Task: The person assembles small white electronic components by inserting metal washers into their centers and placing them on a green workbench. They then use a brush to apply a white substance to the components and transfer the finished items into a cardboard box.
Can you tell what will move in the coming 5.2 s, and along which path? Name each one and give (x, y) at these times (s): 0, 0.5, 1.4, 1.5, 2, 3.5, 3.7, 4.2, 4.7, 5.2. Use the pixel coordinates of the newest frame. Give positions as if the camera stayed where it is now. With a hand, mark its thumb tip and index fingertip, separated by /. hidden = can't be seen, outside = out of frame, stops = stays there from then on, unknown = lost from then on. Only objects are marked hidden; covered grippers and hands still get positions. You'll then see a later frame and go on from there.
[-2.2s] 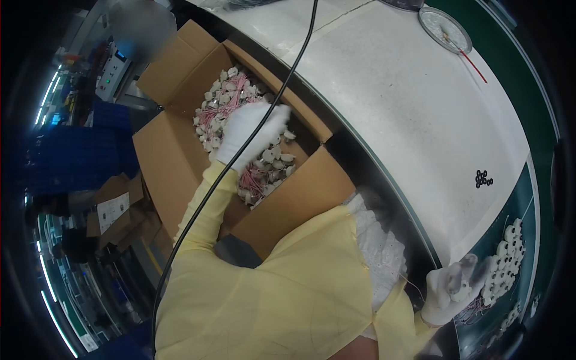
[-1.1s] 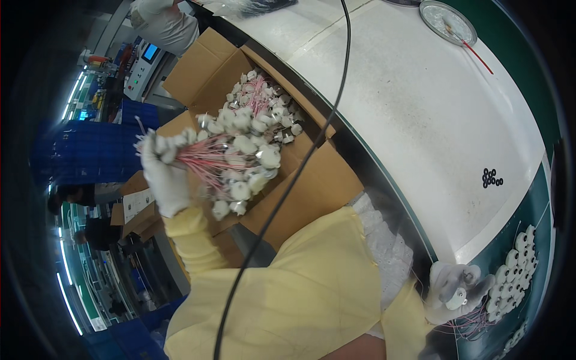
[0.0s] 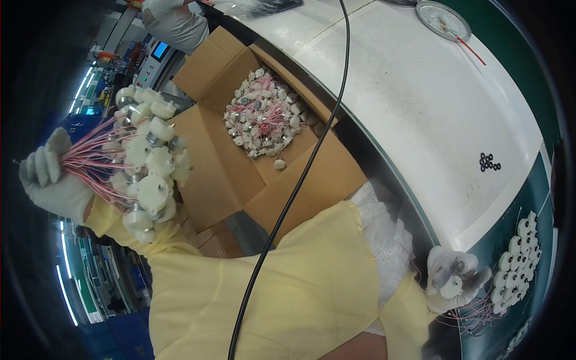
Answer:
bundle of white motors with pink wires: (131, 162) outside (363, 27) (366, 30) (364, 35) stops
round white motor with black washer: (451, 286) (446, 278) (464, 254) (469, 240) (486, 220) (483, 201) (483, 197) (489, 333) hidden (536, 262)
right hand: (490, 273)/(460, 270) (486, 269)/(454, 260) (480, 237)/(482, 231) (475, 223)/(486, 220) (489, 210)/(494, 201) (486, 203)/(489, 193) (486, 201)/(487, 190) unknown

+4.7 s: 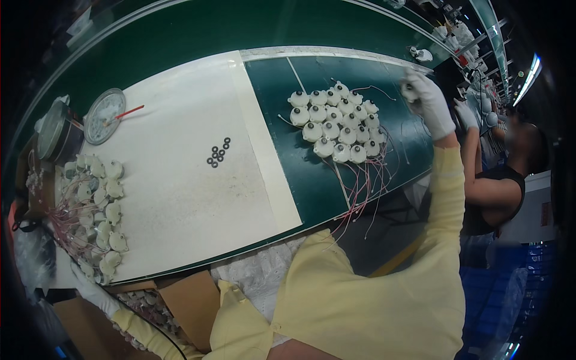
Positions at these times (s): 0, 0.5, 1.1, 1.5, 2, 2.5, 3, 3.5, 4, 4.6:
round white motor with black washer: (409, 92) (349, 82) (338, 89) hidden hidden hidden hidden hidden hidden hidden
red-handled brush: (124, 114) (124, 114) (124, 114) (112, 117) (80, 126) (85, 119) (89, 118) (95, 110) (92, 114) (244, 42)
right hand: (405, 72)/(396, 81) (346, 76)/(343, 70) (304, 19)/(298, 11) (141, 105)/(130, 80) (90, 104)/(100, 106) (98, 89)/(109, 93) (99, 93)/(111, 98) (103, 83)/(117, 89) (102, 84)/(111, 92) outside/(275, 12)

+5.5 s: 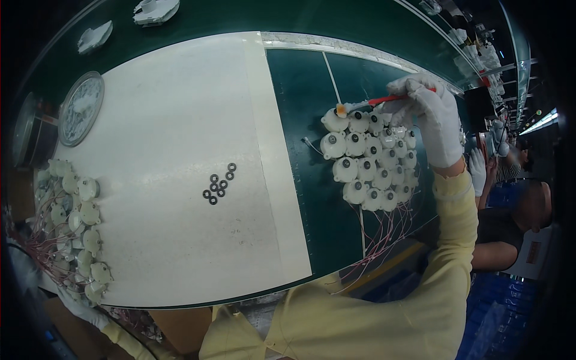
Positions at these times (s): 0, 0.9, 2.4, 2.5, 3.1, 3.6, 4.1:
red-handled brush: (378, 101) (380, 104) (382, 105) (381, 113) (374, 128) (387, 141) (382, 153)
right hand: (413, 86)/(394, 86) (412, 89)/(394, 90) (418, 91)/(396, 93) (416, 95)/(395, 98) (406, 112)/(391, 116) (423, 125)/(404, 128) (414, 136)/(399, 141)

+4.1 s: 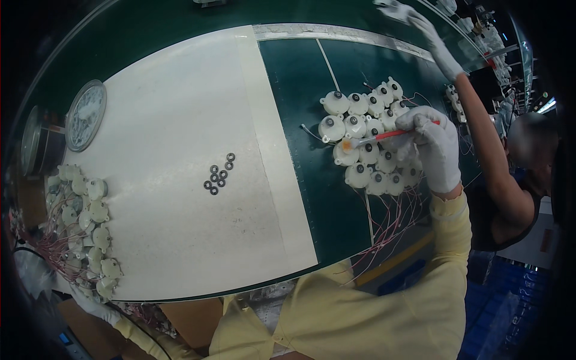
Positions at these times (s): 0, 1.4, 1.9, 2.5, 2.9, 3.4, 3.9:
red-handled brush: (385, 136) (402, 156) (401, 141) (414, 138) (389, 115) (402, 115) (392, 113)
right hand: (417, 116)/(402, 122) (433, 138)/(417, 144) (433, 126)/(415, 129) (446, 125)/(427, 124) (425, 108)/(404, 106) (438, 112)/(416, 109) (427, 95)/(402, 101)

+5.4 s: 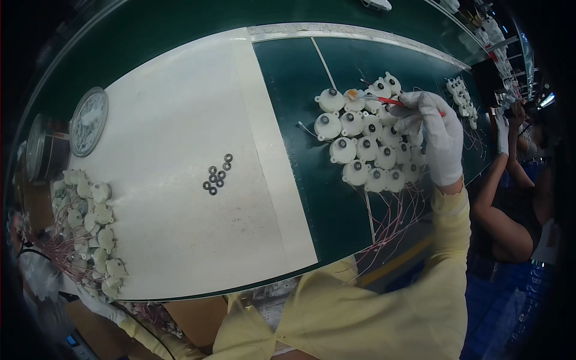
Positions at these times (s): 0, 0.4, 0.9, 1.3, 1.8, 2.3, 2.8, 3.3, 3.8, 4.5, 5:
red-handled brush: (390, 101) (410, 104) (404, 111) (412, 133) (407, 141) (424, 157) (420, 154) (425, 164) (426, 163) (409, 179) (405, 180)
right hand: (422, 99)/(403, 95) (443, 106)/(423, 101) (437, 110)/(416, 109) (447, 134)/(426, 130) (438, 142)/(419, 140) (463, 150)/(436, 147) (455, 150)/(431, 145) (454, 164)/(436, 160) (456, 165)/(438, 160) (441, 175)/(422, 174) (440, 177)/(421, 177)

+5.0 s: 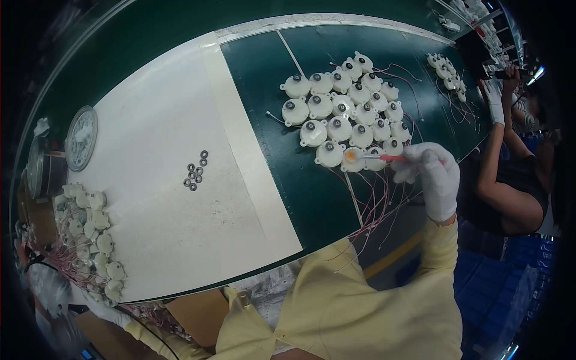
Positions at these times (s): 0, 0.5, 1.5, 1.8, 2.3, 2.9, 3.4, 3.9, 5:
red-handled brush: (389, 157) (417, 161) (421, 139) (410, 137) (421, 150) (412, 160) (409, 155) (419, 159) (423, 161)
right hand: (426, 149)/(406, 153) (451, 157)/(428, 155) (456, 142)/(433, 136) (442, 136)/(421, 134) (454, 159)/(436, 151) (430, 187)/(423, 175) (425, 185)/(419, 172) (441, 186)/(433, 172) (440, 192)/(436, 177)

